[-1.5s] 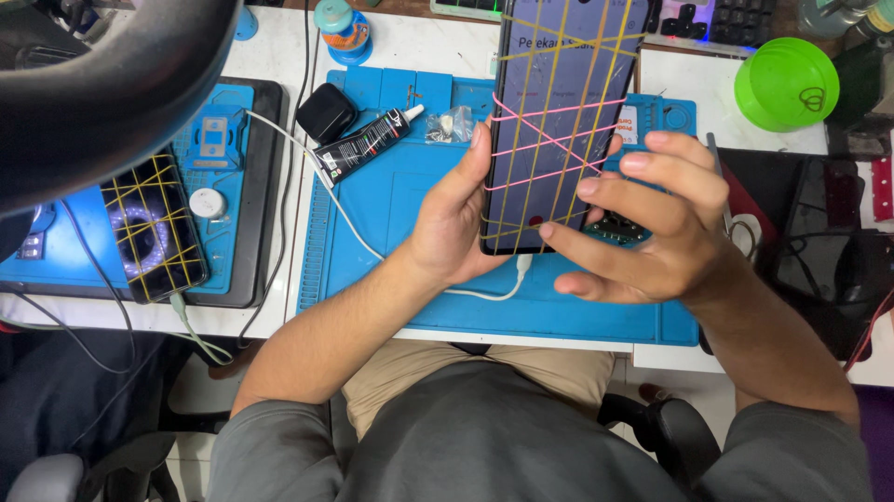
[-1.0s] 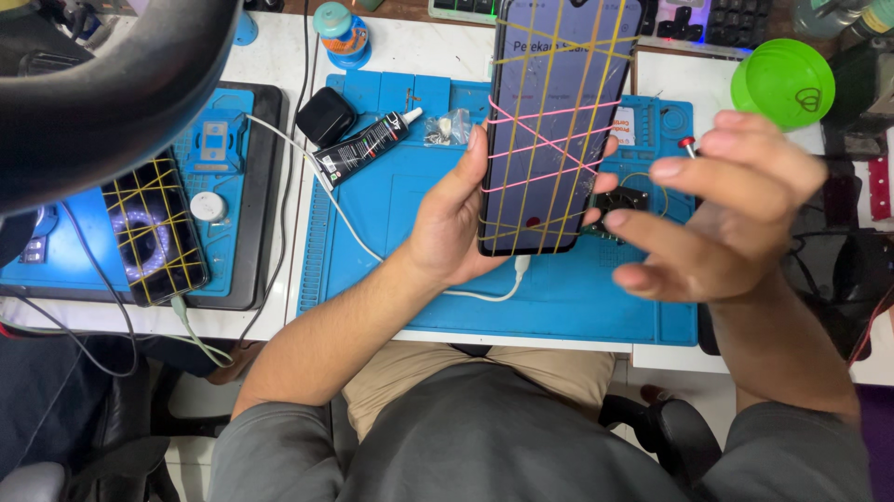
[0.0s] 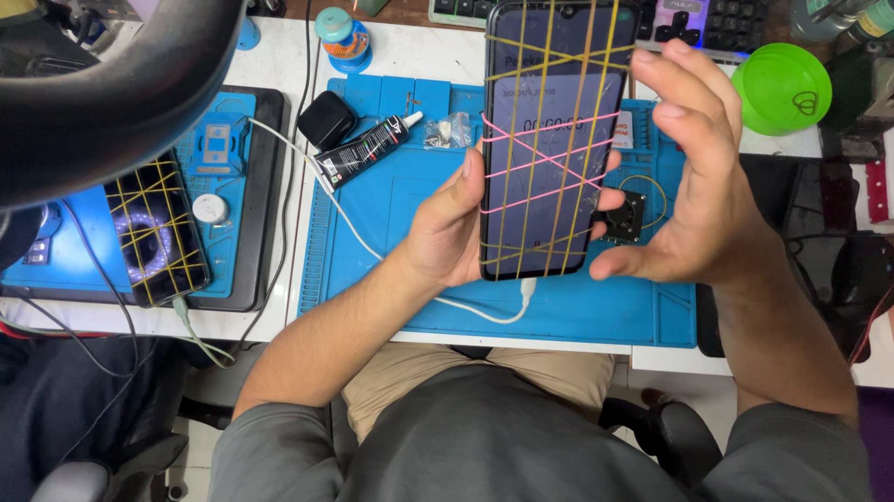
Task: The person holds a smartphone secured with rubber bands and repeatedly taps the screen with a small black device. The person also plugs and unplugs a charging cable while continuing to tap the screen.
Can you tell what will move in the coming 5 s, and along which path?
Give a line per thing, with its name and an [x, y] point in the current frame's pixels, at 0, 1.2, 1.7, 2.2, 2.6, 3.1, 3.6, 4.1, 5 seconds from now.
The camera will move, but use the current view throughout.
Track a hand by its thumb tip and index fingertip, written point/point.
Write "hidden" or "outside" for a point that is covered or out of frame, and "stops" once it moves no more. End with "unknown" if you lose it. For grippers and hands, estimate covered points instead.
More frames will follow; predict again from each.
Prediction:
smartphone with pink and yellow rubber bands: [552, 139] [558, 142] [573, 151] [554, 140] [563, 145] [567, 141] [534, 102] [553, 122] [558, 135]
left hand: [470, 151]/[572, 127] [439, 206]/[536, 97] [457, 217]/[538, 119] [442, 214]/[530, 109] [452, 214]/[529, 116] [459, 210]/[544, 113] [448, 117]/[562, 113] [472, 123]/[560, 114] [473, 128]/[576, 129]
right hand: [587, 276]/[662, 111] [607, 352]/[619, 204] [607, 350]/[613, 245] [621, 358]/[637, 316] [604, 343]/[616, 332] [602, 331]/[599, 326] [578, 254]/[601, 214] [573, 229]/[636, 114] [666, 156]/[681, 96]

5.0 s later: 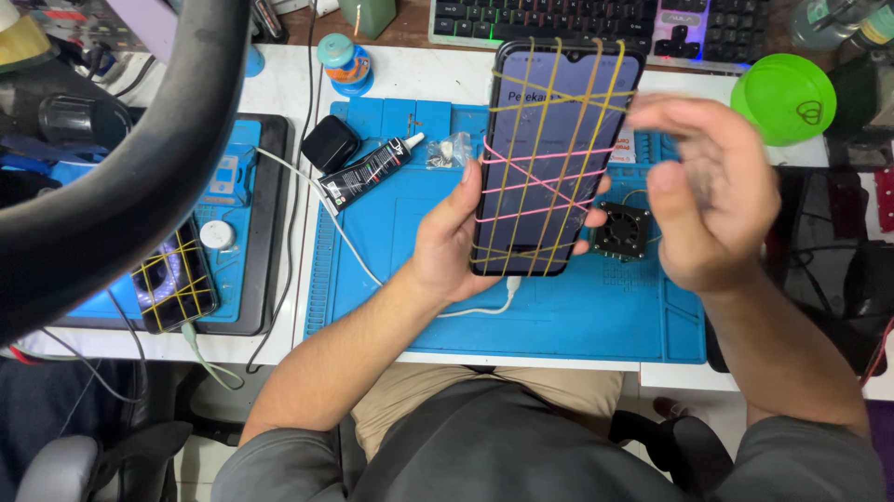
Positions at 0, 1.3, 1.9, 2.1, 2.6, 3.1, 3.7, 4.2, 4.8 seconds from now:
smartphone with pink and yellow rubber bands: [550, 160] [554, 162] [551, 162] [551, 161] [555, 159] [583, 175] [575, 175] [574, 176] [542, 154]
left hand: [467, 157]/[569, 153] [466, 165]/[564, 164] [463, 166]/[561, 162] [462, 167]/[562, 160] [468, 166]/[563, 156] [508, 182]/[563, 155] [500, 180]/[563, 142] [499, 178]/[565, 141] [460, 158]/[557, 145]
right hand: [654, 183]/[668, 123] [610, 213]/[634, 130] [607, 217]/[631, 129] [610, 216]/[632, 128] [616, 206]/[637, 127] [594, 181]/[682, 90] [585, 178]/[670, 86] [586, 182]/[675, 87] [614, 182]/[652, 110]

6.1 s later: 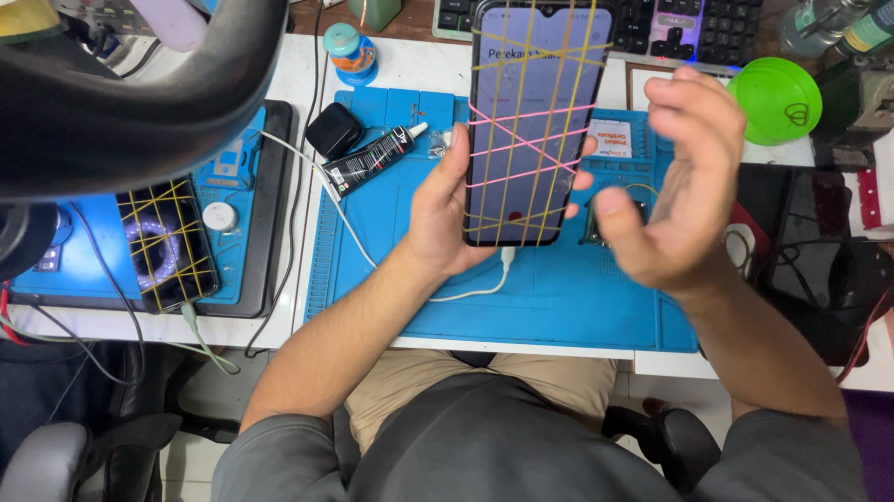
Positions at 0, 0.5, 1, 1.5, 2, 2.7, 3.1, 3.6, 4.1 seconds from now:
smartphone with pink and yellow rubber bands: [532, 125] [545, 137] [544, 163] [560, 148] [573, 131] [463, 147] [423, 185] [300, 186] [324, 207]
white charging cable: [344, 219] [344, 219] [344, 219] [344, 219] [344, 219] [344, 219] [340, 237] [393, 271] [384, 313]
left hand: [452, 123]/[554, 121] [467, 136]/[562, 130] [470, 128]/[579, 157] [549, 195]/[530, 96] [524, 161]/[527, 99] [400, 75]/[495, 77] [331, 141]/[431, 101] [170, 180]/[298, 116] [177, 189]/[319, 123]
right hand: [601, 191]/[650, 119] [633, 230]/[645, 182] [640, 253]/[650, 200] [567, 258]/[599, 161] [576, 219]/[575, 144] [504, 227]/[490, 189] [488, 257]/[484, 272] [472, 293]/[465, 293] [512, 259]/[502, 245]

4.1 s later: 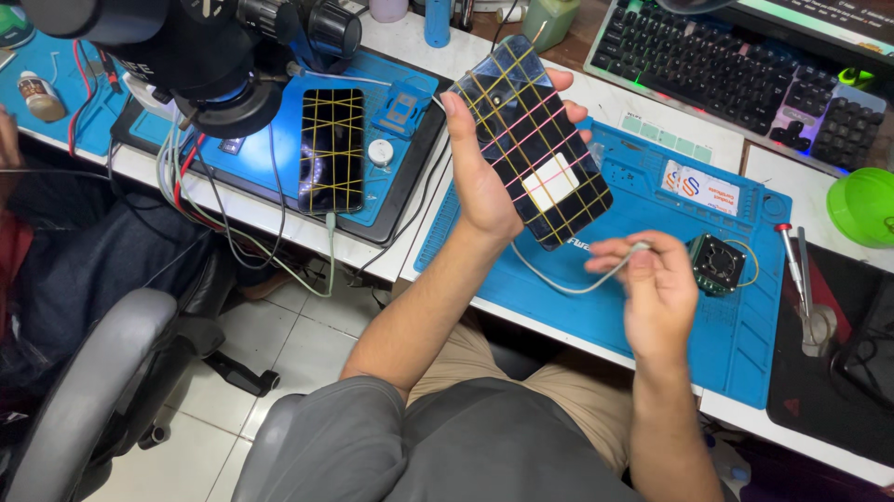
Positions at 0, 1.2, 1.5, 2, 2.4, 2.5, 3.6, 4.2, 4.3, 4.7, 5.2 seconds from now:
smartphone with pink and yellow rubber bands: [531, 144] [539, 145] [548, 149] [567, 179] [570, 188] [571, 188] [621, 182] [634, 207] [625, 217] stops
white charging cable: [520, 258] [505, 263] [505, 268] [464, 209] stops
left hand: [437, 95]/[555, 80] [448, 93]/[578, 92] [465, 98]/[589, 106] [469, 110]/[602, 94] [477, 114]/[605, 96] [479, 112]/[605, 97] [634, 253]/[592, 129] [596, 221]/[597, 153] [582, 222]/[597, 158] [572, 220]/[596, 159] [573, 225]/[586, 160]
right hand: [635, 249]/[625, 237] [587, 247]/[579, 213] [585, 248]/[584, 209] [580, 285]/[580, 241] [575, 290]/[580, 247] [575, 291]/[579, 248] [628, 264]/[617, 208] [665, 234]/[616, 187] stops

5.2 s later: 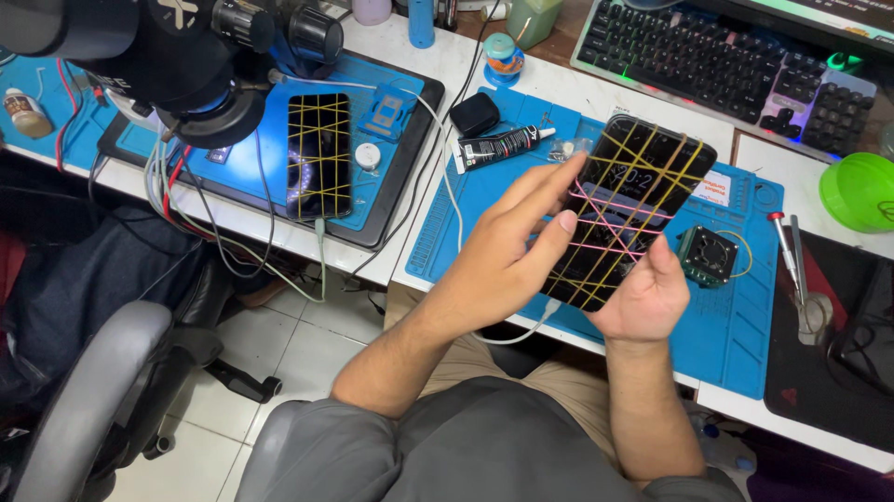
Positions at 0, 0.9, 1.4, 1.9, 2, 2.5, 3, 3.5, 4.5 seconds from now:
smartphone with pink and yellow rubber bands: [623, 213] [739, 204] [799, 237] [699, 238] [660, 238] [673, 245] [689, 247] [683, 242] [674, 223]
white charging cable: [457, 216] [460, 241] [456, 199] [367, 274] [373, 323] [327, 317] [281, 186] stops
left hand: [571, 220]/[583, 155] [571, 328]/[576, 314] [386, 49]/[380, 51] [301, 255]/[297, 228] [367, 284]/[360, 247] [531, 344]/[519, 344] [142, 148]/[132, 137] [100, 167]/[96, 174] [175, 390]/[200, 361]
right hand: [664, 235]/[613, 184] [786, 240]/[736, 186] [859, 267]/[806, 221] [738, 258]/[688, 214] [706, 259]/[652, 211] [732, 278]/[672, 216] [741, 266]/[688, 216] [731, 260]/[673, 211] [723, 241]/[650, 196]

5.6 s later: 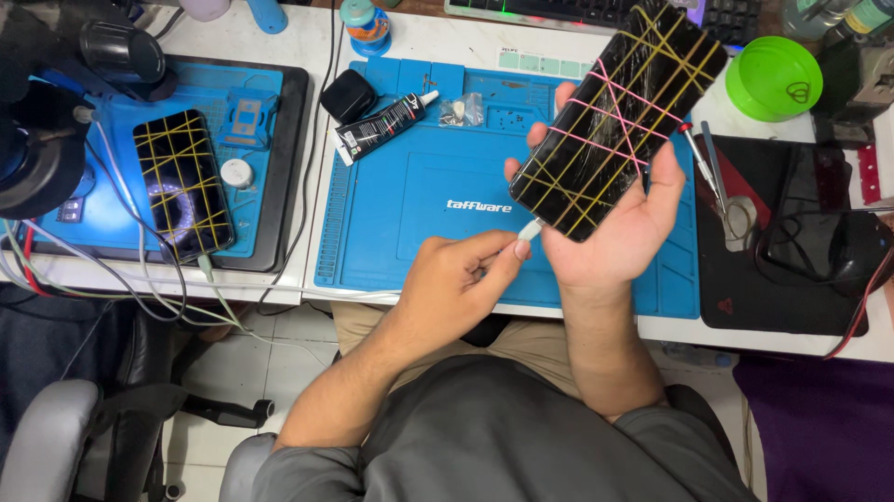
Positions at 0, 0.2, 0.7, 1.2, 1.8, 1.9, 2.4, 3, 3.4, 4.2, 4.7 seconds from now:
smartphone with pink and yellow rubber bands: [617, 121] [620, 119] [593, 128] [570, 138] [555, 148] [554, 149] [533, 162] [531, 176] [516, 181] [499, 177] [494, 179]
white charging cable: [335, 294] [330, 294] [289, 318] [266, 326] [265, 325] [264, 325] [263, 333] [266, 328] [264, 329] [258, 332] [254, 333]
left hand: [522, 250]/[528, 246] [519, 248]/[526, 252] [513, 267]/[515, 285] [504, 275]/[513, 284] [501, 280]/[514, 286] [502, 281]/[517, 286] [496, 290]/[512, 293] [493, 294]/[506, 297] [484, 297]/[497, 303] [473, 296]/[486, 307] [470, 298]/[486, 303]
right hand: [667, 147]/[607, 93] [670, 155]/[603, 95] [644, 162]/[562, 112] [627, 167]/[542, 126] [612, 171]/[516, 133] [611, 172]/[511, 134] [590, 186]/[485, 147] [587, 199]/[476, 163] [575, 202]/[461, 170] [555, 197]/[444, 164] [551, 198]/[443, 172]

